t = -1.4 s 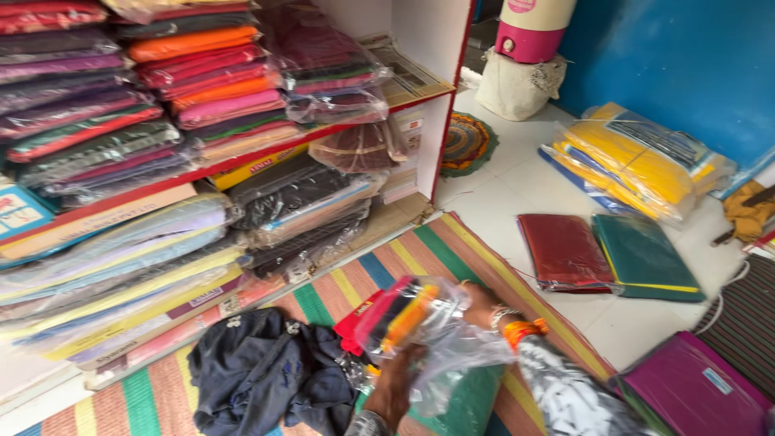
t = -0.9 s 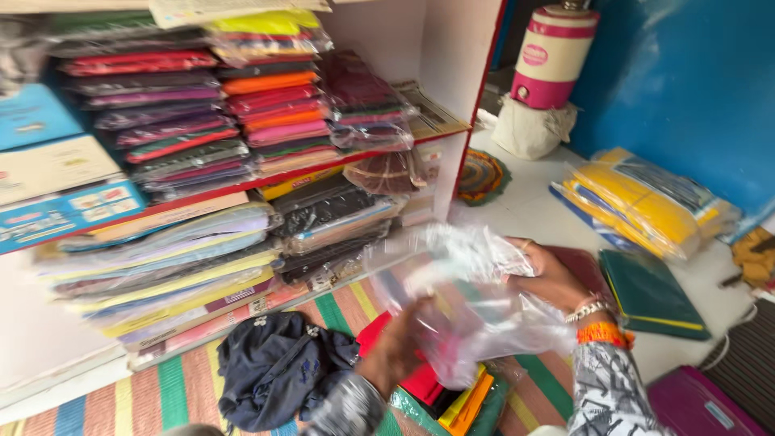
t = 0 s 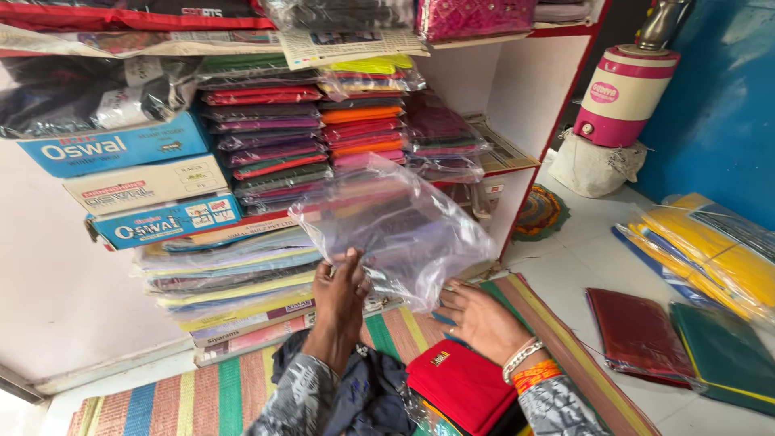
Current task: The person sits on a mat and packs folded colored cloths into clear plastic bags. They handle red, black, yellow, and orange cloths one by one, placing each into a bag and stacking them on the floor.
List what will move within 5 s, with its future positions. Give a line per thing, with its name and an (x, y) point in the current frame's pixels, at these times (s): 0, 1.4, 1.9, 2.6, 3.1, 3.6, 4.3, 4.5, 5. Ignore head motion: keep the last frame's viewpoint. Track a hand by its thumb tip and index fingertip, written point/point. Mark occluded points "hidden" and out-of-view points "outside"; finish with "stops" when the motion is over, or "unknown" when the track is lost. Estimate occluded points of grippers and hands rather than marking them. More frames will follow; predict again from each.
clear plastic bag: (394, 230) (443, 279) (462, 270) (458, 304) (418, 321) (436, 331) (458, 317) (453, 320) (419, 303)
left hand: (351, 254)/(343, 259) (410, 288)/(399, 263) (377, 256)/(373, 242) (378, 244)/(385, 254) (399, 252)/(394, 258) (435, 283)/(424, 284) (380, 277)/(375, 275) (356, 257)/(357, 270) (304, 228)/(321, 236)
right hand: (460, 287)/(446, 282) (488, 284)/(489, 270) (529, 264)/(537, 262) (525, 261)/(539, 252) (522, 266)/(522, 253) (479, 268)/(485, 269) (556, 249)/(566, 256) (558, 251)/(567, 257) (506, 276)/(501, 285)

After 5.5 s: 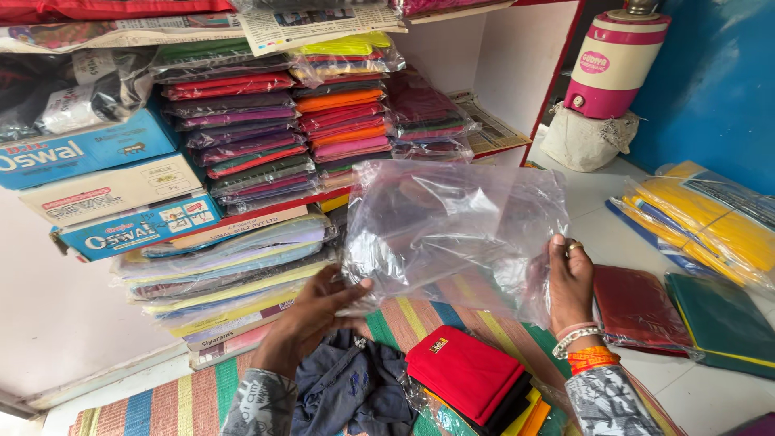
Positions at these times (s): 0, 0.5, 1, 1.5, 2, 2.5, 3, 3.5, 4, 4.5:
clear plastic bag: (454, 240) (438, 249) (393, 275) (380, 317) (352, 335) (343, 350) stops
folded red cloth: (465, 371) (465, 371) (465, 371) (465, 371) (465, 371) (460, 364) (450, 288) (451, 302) (459, 294) (419, 309)
left hand: (364, 286)/(348, 271) (349, 280)/(337, 274) (337, 298)/(329, 298) (353, 311)/(346, 307) (396, 355)/(392, 339) (472, 395)/(466, 374) (436, 278)/(441, 282) (403, 237)/(345, 200) (395, 263)/(368, 253) (407, 299)/(386, 283)
right hand: (555, 236)/(544, 249) (537, 237)/(532, 247) (508, 260)/(523, 247) (466, 312)/(467, 289) (473, 308)/(476, 290) (482, 306)/(484, 286) (461, 340)/(470, 270) (476, 264)/(462, 260) (490, 249)/(470, 241) (439, 297)/(433, 280)

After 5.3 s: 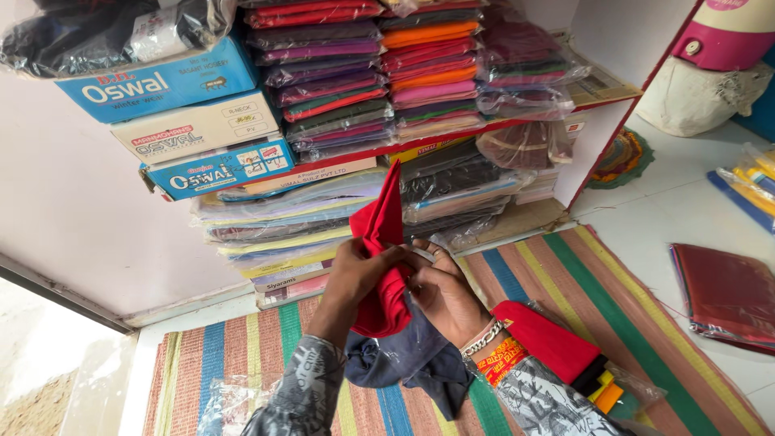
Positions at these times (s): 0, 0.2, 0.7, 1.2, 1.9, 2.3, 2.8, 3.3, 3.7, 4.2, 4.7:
clear plastic bag: (409, 339) (409, 339) (425, 298) (437, 279) (523, 216) (533, 186) (579, 194) (597, 199) (521, 225) (495, 235) (480, 266)
folded red cloth: (380, 254) (362, 251) (368, 269) (390, 252) (474, 247) (512, 294) (485, 282) (503, 289) (479, 296) (428, 307) (434, 271)
left hand: (403, 244)/(394, 247) (375, 258)/(357, 254) (371, 283)/(362, 273) (396, 258)/(382, 244) (470, 253)/(445, 228) (488, 301)/(478, 280) (474, 287)/(455, 255) (496, 282)/(478, 252) (458, 317)/(454, 275) (426, 305)/(401, 279) (428, 301)/(418, 276)
right hand: (420, 270)/(413, 243) (408, 286)/(408, 278) (391, 384)/(393, 364) (442, 285)/(438, 277) (553, 252)/(552, 213) (538, 252)/(536, 215) (565, 249)/(564, 192) (562, 261)/(543, 204) (496, 288)/(466, 250) (457, 326)/(410, 294) (442, 364)/(390, 342)

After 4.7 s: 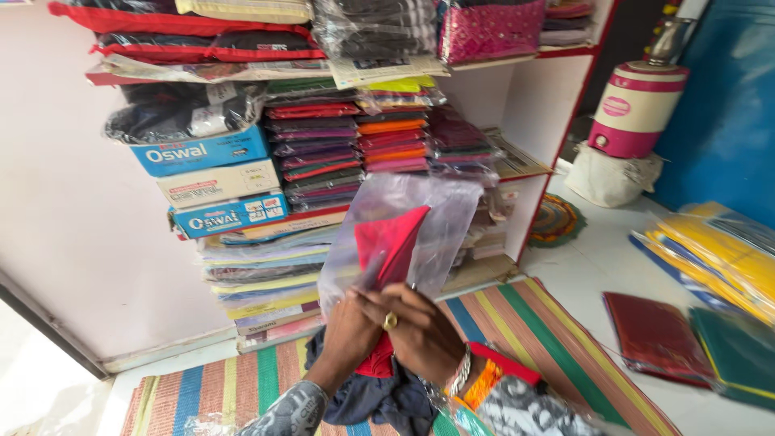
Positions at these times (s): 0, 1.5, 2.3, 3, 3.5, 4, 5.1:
clear plastic bag: (402, 242) (406, 311) (394, 318) (401, 319) (409, 347) (386, 370) (383, 383)
folded red cloth: (385, 269) (411, 290) (403, 312) (401, 316) (399, 340) (383, 356) (377, 372)
left hand: (384, 301)/(378, 286) (440, 343)/(425, 285) (435, 379)/(424, 313) (329, 292)/(356, 314) (369, 341)/(369, 337) (366, 354)/(354, 324) (502, 411)/(498, 399)
right hand: (387, 321)/(353, 297) (470, 261)/(430, 261) (436, 312)/(435, 309) (451, 298)/(438, 286) (466, 326)/(459, 326) (499, 288)/(490, 291) (574, 258)/(564, 259)

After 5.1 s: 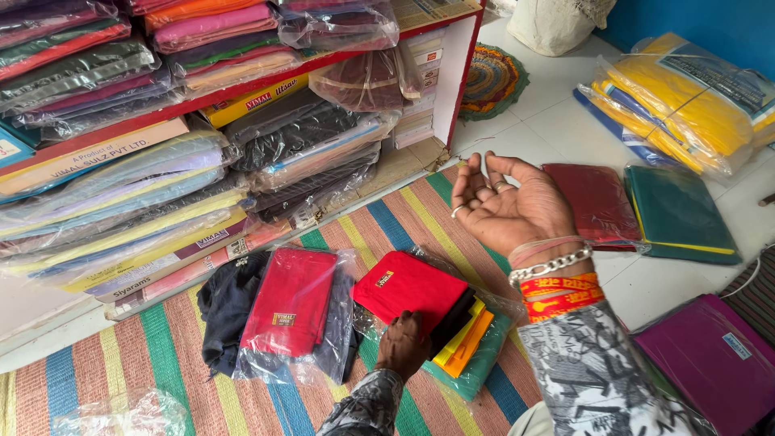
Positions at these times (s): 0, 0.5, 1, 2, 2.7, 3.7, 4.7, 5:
folded red cloth: (409, 291) (262, 362) hidden outside outside outside outside hidden
left hand: (425, 336)/(419, 323) (332, 235)/(343, 239) (163, 201)/(193, 185) unknown
right hand: (494, 157)/(482, 158) (406, 173)/(407, 157) (283, 231)/(291, 216) (270, 202)/(231, 197) (267, 202)/(213, 205) (303, 201)/(262, 206) (203, 263)/(174, 263) (268, 235)/(233, 242)

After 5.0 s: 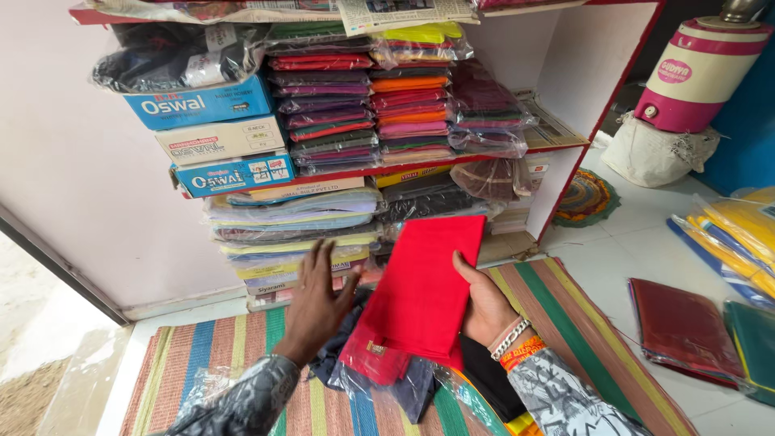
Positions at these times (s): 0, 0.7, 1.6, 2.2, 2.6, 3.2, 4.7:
clear plastic bag: (375, 366) (375, 366) (375, 366) (375, 366) (375, 366) (375, 366) (418, 331)
folded red cloth: (373, 357) (373, 357) (373, 357) (373, 357) (373, 357) (373, 357) (425, 343)
folded red cloth: (424, 288) (404, 297) (409, 287) (362, 291) (353, 316) (363, 364) (348, 356)
left hand: (366, 267)/(334, 238) (391, 295)/(398, 263) (384, 284)/(362, 254) (378, 290)/(377, 289) (359, 308)/(361, 306) (339, 377)/(345, 374) (360, 355)/(361, 325)
right hand: (456, 251)/(425, 253) (441, 270)/(430, 271) (439, 288)/(432, 267) (391, 301)/(415, 266) (399, 344)/(399, 337) (388, 415)/(382, 386) (444, 298)/(419, 269)

